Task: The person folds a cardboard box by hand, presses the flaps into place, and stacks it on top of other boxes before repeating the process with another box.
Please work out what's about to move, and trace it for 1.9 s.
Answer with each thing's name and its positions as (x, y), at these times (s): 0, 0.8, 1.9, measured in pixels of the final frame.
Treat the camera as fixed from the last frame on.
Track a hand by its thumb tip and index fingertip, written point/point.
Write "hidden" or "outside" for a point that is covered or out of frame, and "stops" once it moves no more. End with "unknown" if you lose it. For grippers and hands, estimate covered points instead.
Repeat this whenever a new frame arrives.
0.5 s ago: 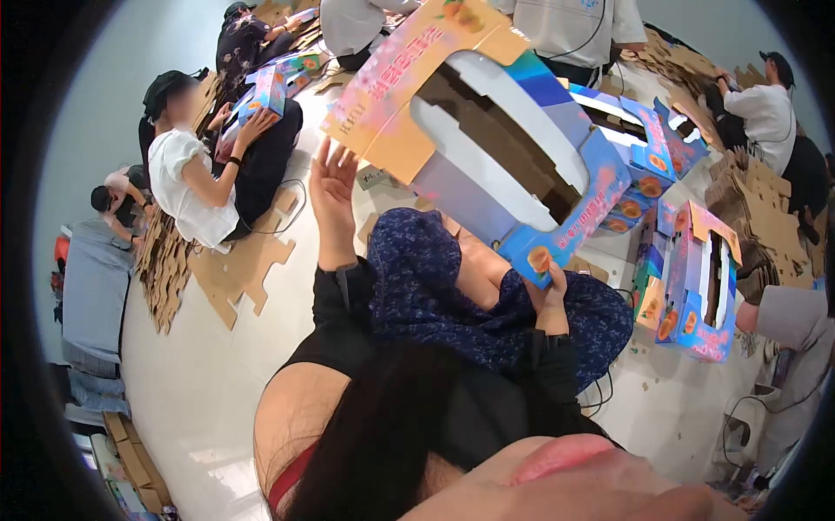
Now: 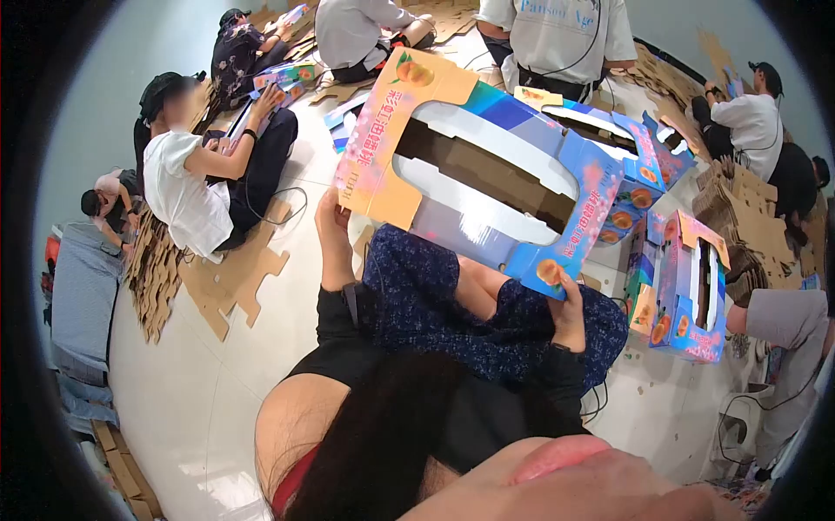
colorful peach cardboard box: (480, 172) (614, 91) (593, 119)
left hand: (327, 191)/(342, 180) (490, 112)/(501, 108) (489, 153)/(490, 152)
right hand: (563, 275)/(553, 260) (729, 171)/(711, 154) (675, 204)/(659, 202)

